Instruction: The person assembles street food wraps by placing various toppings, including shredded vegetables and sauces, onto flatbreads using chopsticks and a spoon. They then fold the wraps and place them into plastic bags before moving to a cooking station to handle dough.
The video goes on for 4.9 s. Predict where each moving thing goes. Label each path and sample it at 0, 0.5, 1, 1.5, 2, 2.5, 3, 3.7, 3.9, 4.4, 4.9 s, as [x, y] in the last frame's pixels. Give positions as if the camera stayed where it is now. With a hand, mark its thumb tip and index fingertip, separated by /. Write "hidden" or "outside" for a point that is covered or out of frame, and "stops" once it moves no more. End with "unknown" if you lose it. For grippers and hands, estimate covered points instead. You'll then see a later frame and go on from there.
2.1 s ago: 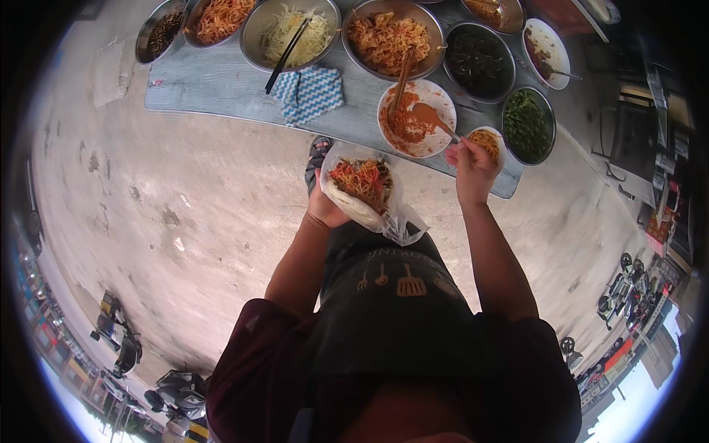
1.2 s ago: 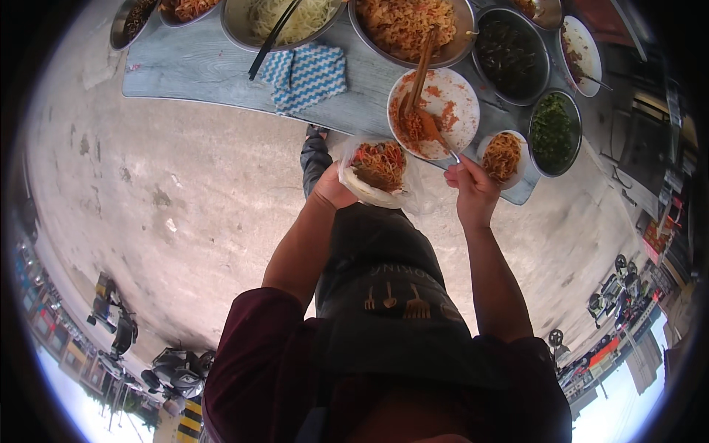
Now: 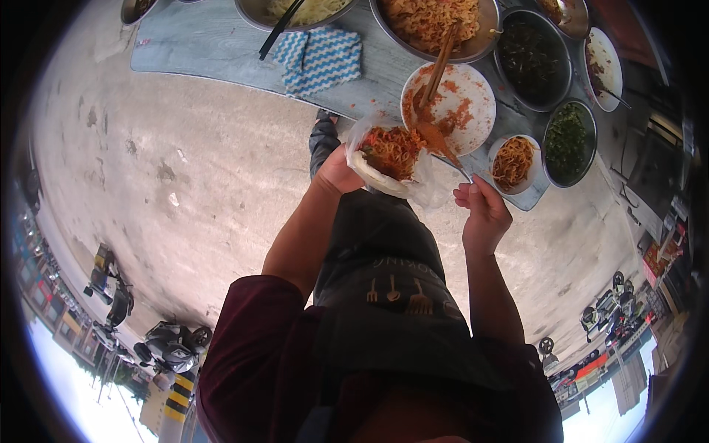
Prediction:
stuffed browned flatbread in plastic bag: [387, 157] [364, 171] [468, 175] [543, 111] [650, 205] [592, 352] [572, 334] [640, 267] [659, 249] [689, 192] hidden
spoon coated in orange sauce: [446, 153] [457, 133] hidden hidden hidden hidden hidden hidden hidden hidden hidden
left hand: [357, 139]/[388, 136] [318, 142]/[363, 129] [344, 134]/[459, 102] [457, 152]/[521, 67] [521, 177]/[574, 71] [527, 289]/[565, 252] [544, 332]/[587, 309] [636, 276]/[647, 255] [654, 259]/[669, 240] [684, 202]/[680, 175] unknown
right hand: [472, 188]/[469, 178] [491, 162]/[496, 149] [617, 240]/[622, 200] unknown

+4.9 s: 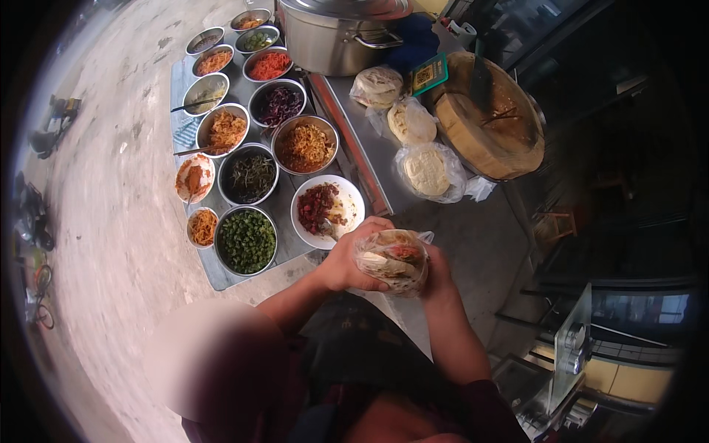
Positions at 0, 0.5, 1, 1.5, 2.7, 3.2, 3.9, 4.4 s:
stuffed browned flatbread in plastic bag: [391, 260] [368, 158] [373, 113] [373, 112] [373, 112] [373, 112] hidden hidden
left hand: [384, 288]/[396, 238] [367, 167]/[362, 148] [349, 111]/[337, 106] [326, 156]/[308, 175] [516, 218]/[514, 226] [490, 138]/[491, 145] [448, 38]/[449, 45] outside
right hand: [412, 236]/[395, 235] [365, 223]/[364, 244] [471, 251]/[469, 261] [559, 228]/[554, 228] [486, 75]/[485, 75] [441, 26]/[435, 25] outside outside

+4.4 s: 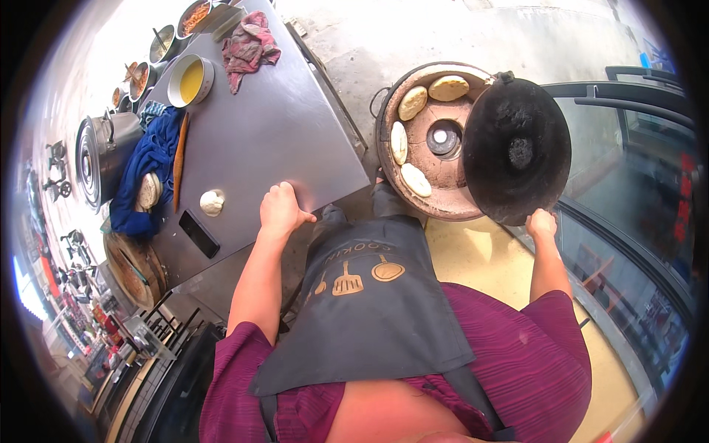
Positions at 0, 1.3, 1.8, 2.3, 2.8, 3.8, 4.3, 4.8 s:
right hand: [525, 214]/[532, 216] [426, 185]/[434, 176] [433, 178]/[437, 169] [392, 142]/[404, 139] [405, 145]/[405, 139] [413, 106]/[424, 106] [512, 195]/[520, 191] [552, 219]/[543, 222]

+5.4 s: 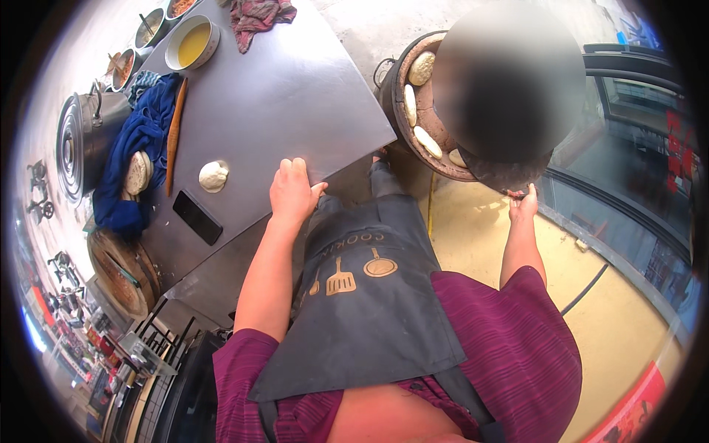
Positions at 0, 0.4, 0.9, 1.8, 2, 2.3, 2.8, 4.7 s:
round black oven lid: [507, 124] [491, 117] [473, 111] [473, 111] [473, 111] [473, 111] hidden hidden
left hand: [322, 185]/[302, 174] [314, 208]/[296, 205] [290, 281]/[284, 289] [312, 312]/[309, 316] [314, 314]/[314, 315] [289, 297]/[290, 297] [219, 305]/[223, 307] [133, 293]/[135, 296]
right hand: [532, 184]/[524, 187] [516, 181]/[501, 185] [451, 183]/[449, 182] [415, 176]/[417, 166] [398, 182]/[405, 184] [370, 197]/[375, 200] [307, 228]/[316, 220] [103, 217]/[95, 193]

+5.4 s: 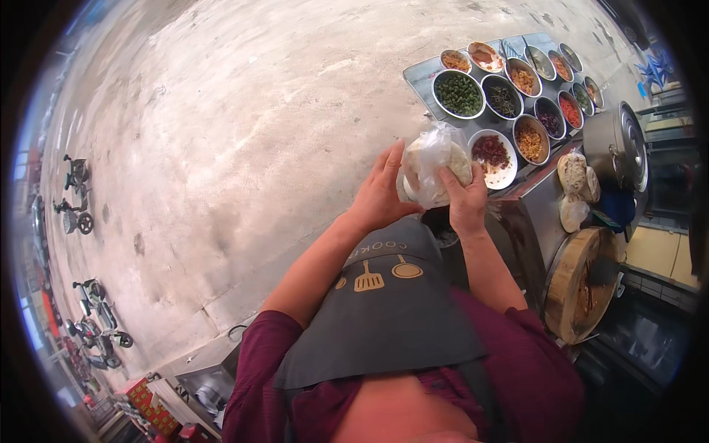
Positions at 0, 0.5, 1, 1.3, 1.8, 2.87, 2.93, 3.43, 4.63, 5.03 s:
pale split flatbread in plastic bag: [436, 168] [392, 66] [402, 29] [424, 18] [455, 16] [460, 20] [460, 23] [446, 54] [445, 72] [447, 72]
shiny metal spoon: [474, 167] [474, 167] [474, 167] [474, 167] [474, 167] [474, 167] [474, 168] [495, 141] [473, 63] [464, 96]
left hand: [419, 200]/[403, 148] [390, 88]/[397, 62] [372, 36]/[416, 22] [403, 23]/[440, 13] [441, 16]/[466, 18] [449, 10]/[470, 35] [449, 11]/[468, 37] [432, 47]/[454, 62] [435, 75]/[459, 76] [435, 75]/[462, 74]
right hand: [445, 167]/[451, 155] [405, 61]/[395, 65] [415, 34]/[407, 31] [449, 23]/[439, 20] [448, 48]/[444, 51] [461, 211]/[452, 213] [463, 209]/[456, 212] [480, 171]/[476, 176] [456, 82]/[457, 85] [456, 116]/[453, 116]

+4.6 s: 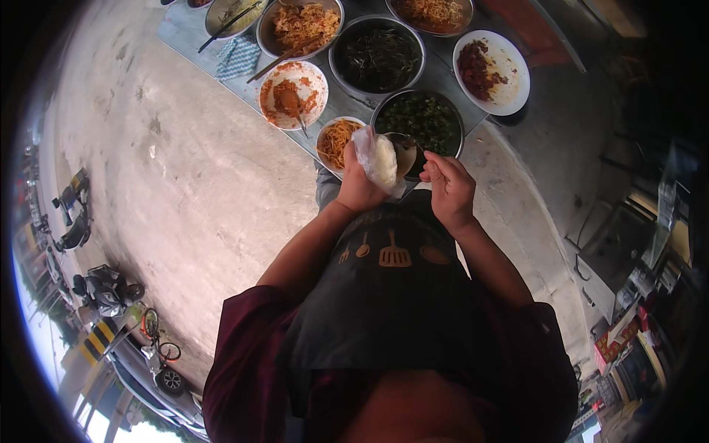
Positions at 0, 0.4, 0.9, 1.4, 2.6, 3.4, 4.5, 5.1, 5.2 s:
pale split flatbread in plastic bag: [387, 162] [388, 159] [385, 159] [387, 163] [284, 143] [276, 112] [302, 94] [334, 79] [336, 79]
shiny metal spoon: [417, 147] [437, 132] [423, 143] [430, 158] hidden [411, 124] [411, 124] [411, 124] hidden
pair of brown wooden chopsticks: [276, 62] [276, 62] [276, 62] [276, 62] [284, 53] [350, 18] [417, 79] [399, 77] [373, 86]
left hand: [396, 175]/[386, 138] [398, 175]/[381, 135] [399, 175]/[386, 139] [380, 172]/[359, 130] [249, 124]/[283, 119] [253, 97]/[281, 96] [280, 77]/[308, 78] [314, 56]/[346, 64] [315, 55]/[349, 63]
right hand: [437, 160]/[432, 151] [449, 131]/[442, 131] [448, 158]/[441, 151] [437, 152]/[424, 148] [286, 79]/[283, 62] [371, 6]/[367, 7] [456, 92]/[438, 91] [445, 75]/[424, 77] [399, 77]/[390, 79]

